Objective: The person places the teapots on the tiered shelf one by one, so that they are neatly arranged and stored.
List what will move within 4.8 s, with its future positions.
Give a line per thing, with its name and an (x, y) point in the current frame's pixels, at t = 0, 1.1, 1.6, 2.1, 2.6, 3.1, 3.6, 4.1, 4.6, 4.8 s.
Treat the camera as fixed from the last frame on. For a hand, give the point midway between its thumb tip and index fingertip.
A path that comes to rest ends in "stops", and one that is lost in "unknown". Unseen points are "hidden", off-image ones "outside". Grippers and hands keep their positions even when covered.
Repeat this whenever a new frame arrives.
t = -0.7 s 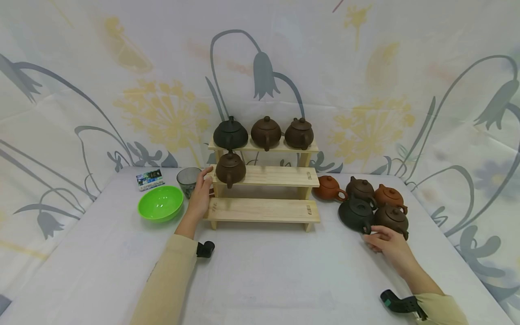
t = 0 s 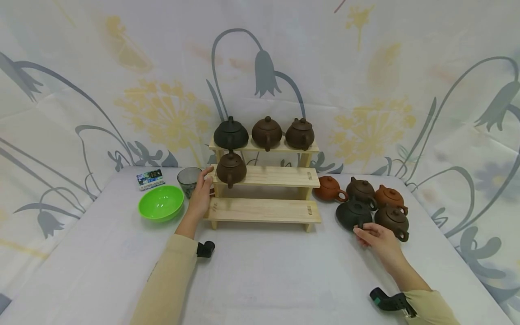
dark green clay teapot: (354, 215) (347, 205) (338, 194) (326, 188) (299, 183) (280, 178) (266, 175) stops
right hand: (356, 229) (352, 216) (342, 208) (331, 203) (306, 197) (285, 193) (270, 190) (267, 189) (279, 192) (288, 194)

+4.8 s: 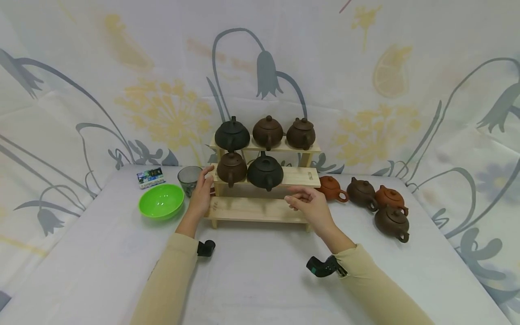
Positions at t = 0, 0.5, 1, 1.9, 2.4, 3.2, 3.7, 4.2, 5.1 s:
round orange clay teapot: (328, 188) (328, 188) (328, 188) (328, 188) (328, 189) (332, 190) (335, 185) (336, 175) (305, 174)
right hand: (288, 194) (314, 200) (333, 204) (348, 197) (341, 201) (337, 203) (339, 199) (338, 193) (309, 193)

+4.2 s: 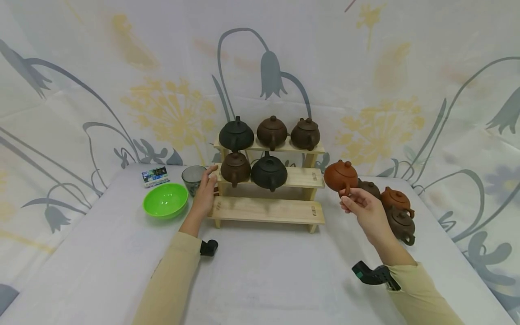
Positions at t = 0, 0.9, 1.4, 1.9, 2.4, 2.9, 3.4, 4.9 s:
round orange clay teapot: (340, 176) (309, 174) (304, 172) stops
right hand: (343, 194) (313, 194) (308, 192) (307, 191) (317, 193) (336, 200) (356, 209) (415, 235)

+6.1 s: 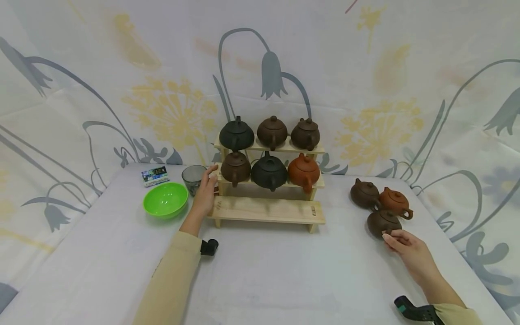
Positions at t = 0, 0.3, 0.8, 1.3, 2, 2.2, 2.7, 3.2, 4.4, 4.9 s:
brown clay teapot: (384, 223) (373, 217) (350, 213) (324, 215) (286, 215) (278, 213) (258, 209) (243, 205) (236, 204) (236, 204)
right hand: (384, 235) (373, 233) (354, 232) (329, 235) (294, 237) (284, 235) (263, 230) (247, 226) (264, 224) (291, 223)

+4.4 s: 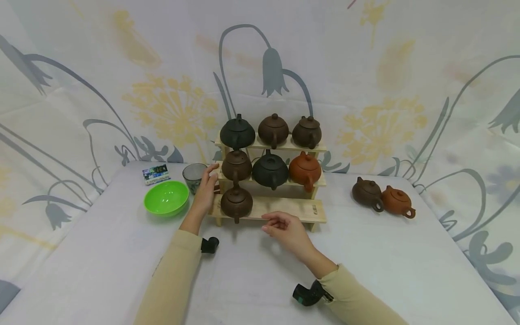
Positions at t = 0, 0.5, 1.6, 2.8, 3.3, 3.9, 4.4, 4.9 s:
dark brown clay teapot: (366, 192) (366, 192) (366, 192) (367, 193) (367, 195) (358, 200) (348, 205) (327, 211)
right hand: (265, 222) (292, 221) (351, 211) (380, 207) (365, 210) (358, 215) (349, 224) (331, 233)

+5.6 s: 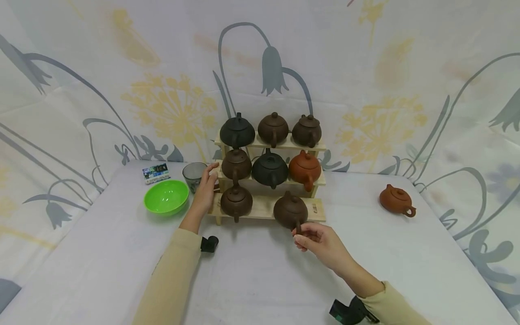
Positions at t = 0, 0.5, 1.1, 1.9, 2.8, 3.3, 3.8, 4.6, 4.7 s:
dark brown clay teapot: (290, 210) (274, 207) (268, 205) stops
right hand: (294, 236) (277, 232) (268, 229) (305, 222) (368, 214) (389, 216) (406, 213) (403, 215) (400, 215)

